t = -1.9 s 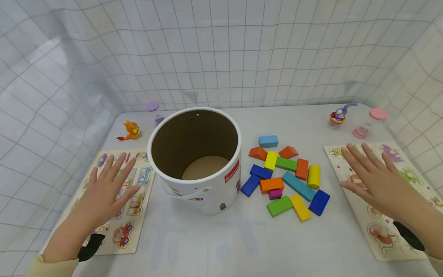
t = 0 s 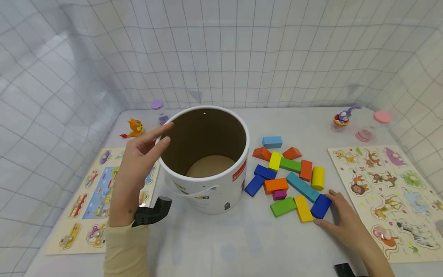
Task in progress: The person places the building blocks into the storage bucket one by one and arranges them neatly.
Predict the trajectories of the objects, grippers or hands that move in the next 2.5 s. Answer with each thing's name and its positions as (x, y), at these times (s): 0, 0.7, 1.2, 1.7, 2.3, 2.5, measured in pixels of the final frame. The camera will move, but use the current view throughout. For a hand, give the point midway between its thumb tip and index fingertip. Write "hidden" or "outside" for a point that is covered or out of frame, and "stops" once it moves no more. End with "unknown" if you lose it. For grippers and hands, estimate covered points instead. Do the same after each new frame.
wide dark blue block: (320, 206) (301, 175) (208, 136) (192, 146) hidden hidden
right hand: (311, 205) (292, 176) (200, 141) (184, 147) (182, 138) (207, 123)

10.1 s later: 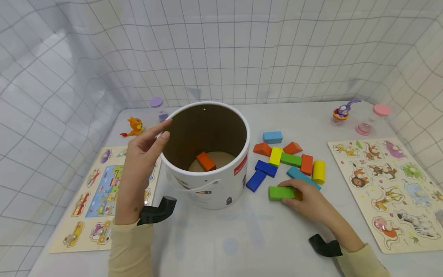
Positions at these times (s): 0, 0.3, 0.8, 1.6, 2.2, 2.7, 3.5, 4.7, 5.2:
green rectangular block: (282, 193) (280, 189) (250, 137) (209, 135) (217, 161) stops
yellow rectangular block: (298, 195) (298, 195) (298, 195) (298, 195) (298, 195) (298, 195) (266, 200) (204, 146) hidden
right hand: (273, 193) (273, 185) (248, 133) (199, 135) (247, 142) (295, 192) (259, 196) (194, 140) (196, 142)

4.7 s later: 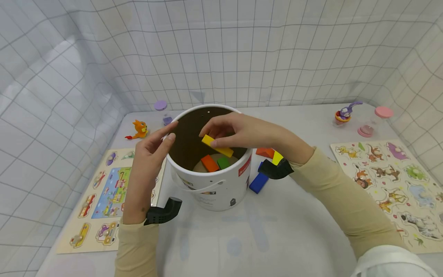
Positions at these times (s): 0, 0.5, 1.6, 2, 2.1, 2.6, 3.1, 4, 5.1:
long teal block: hidden hidden (306, 181) (301, 180) (298, 181) (288, 191) (284, 179) (213, 123) (214, 170)
right hand: (200, 142) (203, 144) (298, 184) (290, 179) (289, 181) (278, 186) (277, 166) (203, 114) (251, 128)

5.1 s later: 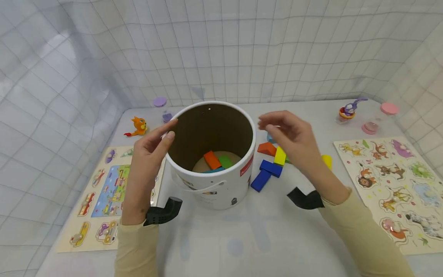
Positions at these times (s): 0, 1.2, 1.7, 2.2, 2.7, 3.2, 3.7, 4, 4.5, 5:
dark blue rectangular block: (260, 181) (264, 184) (273, 164) (219, 129) (215, 144) (202, 167) stops
dark blue rectangular block: (271, 168) (271, 168) (271, 168) (271, 168) (271, 168) (271, 168) (276, 166) (276, 167) (275, 169) (281, 166)
right hand: (254, 126) (259, 183) (274, 157) (220, 127) (215, 134) (266, 137) (271, 163) (269, 166) (269, 169) (274, 159)

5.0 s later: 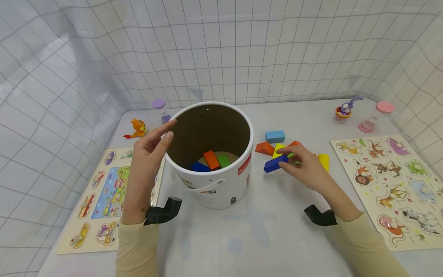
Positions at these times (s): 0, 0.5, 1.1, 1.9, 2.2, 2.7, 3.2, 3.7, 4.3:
dark blue rectangular block: (276, 163) (253, 122) (222, 123) hidden hidden hidden hidden hidden hidden
green rectangular block: (296, 158) (296, 158) (296, 158) (296, 158) (296, 158) (293, 157) (292, 159) (290, 154) (255, 122)
right hand: (271, 158) (257, 121) (220, 119) (250, 129) (283, 139) (283, 157) (283, 159) (282, 153) (251, 125)

